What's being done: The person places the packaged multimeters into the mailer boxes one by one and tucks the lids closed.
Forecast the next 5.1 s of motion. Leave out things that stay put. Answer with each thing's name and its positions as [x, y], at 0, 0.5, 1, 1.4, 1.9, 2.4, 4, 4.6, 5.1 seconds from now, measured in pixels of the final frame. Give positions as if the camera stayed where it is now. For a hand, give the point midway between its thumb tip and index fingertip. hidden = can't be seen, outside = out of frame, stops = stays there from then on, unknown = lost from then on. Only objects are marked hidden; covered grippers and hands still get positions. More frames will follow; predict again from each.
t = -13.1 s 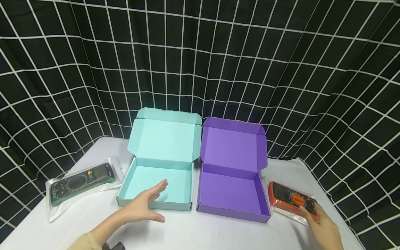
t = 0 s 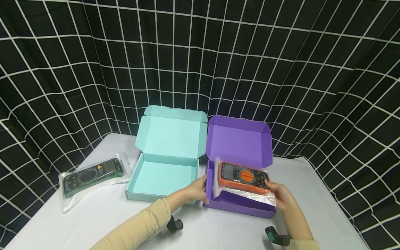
orange multimeter in clear bag: hidden hidden [238, 181] [236, 182] [237, 182] [238, 184] [237, 185] [239, 190] [239, 192]
left hand: [212, 188] [212, 188] [212, 189] [212, 189] [213, 189] [212, 189] [213, 188] [216, 185] [211, 162]

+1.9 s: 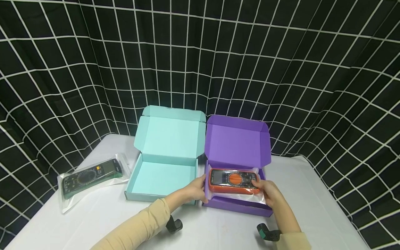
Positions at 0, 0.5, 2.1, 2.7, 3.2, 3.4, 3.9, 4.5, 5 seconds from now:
orange multimeter in clear bag: [234, 181] [235, 183] [235, 184] [237, 188] stops
left hand: [212, 188] [211, 188] [212, 188] [215, 185] [210, 161] [210, 159] [213, 150] [211, 153] [211, 161]
right hand: [255, 183] [256, 187] [258, 186] [265, 174] unknown

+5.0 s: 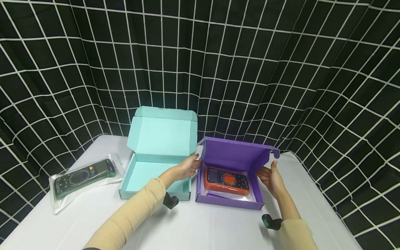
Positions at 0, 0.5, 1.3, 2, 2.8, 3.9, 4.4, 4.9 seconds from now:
purple mailer box: [231, 165] [231, 167] [232, 171] [232, 178] [230, 182] stops
left hand: [203, 158] [203, 159] [202, 154] [202, 159] [203, 166] [206, 189] [204, 192] [203, 193]
right hand: [272, 165] [274, 167] [283, 164] [279, 171] [275, 180] [274, 196] [271, 200] [271, 201]

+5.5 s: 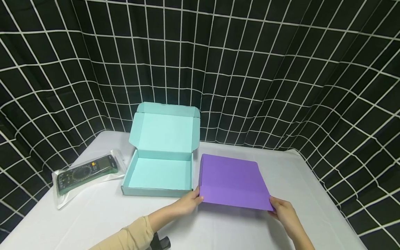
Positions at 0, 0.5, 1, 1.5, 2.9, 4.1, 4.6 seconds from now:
left hand: [205, 192] [205, 194] [204, 194] [205, 196] [205, 196] [190, 186] [170, 176]
right hand: [274, 199] [273, 201] [273, 202] [270, 201] [265, 202] [242, 183] [220, 178]

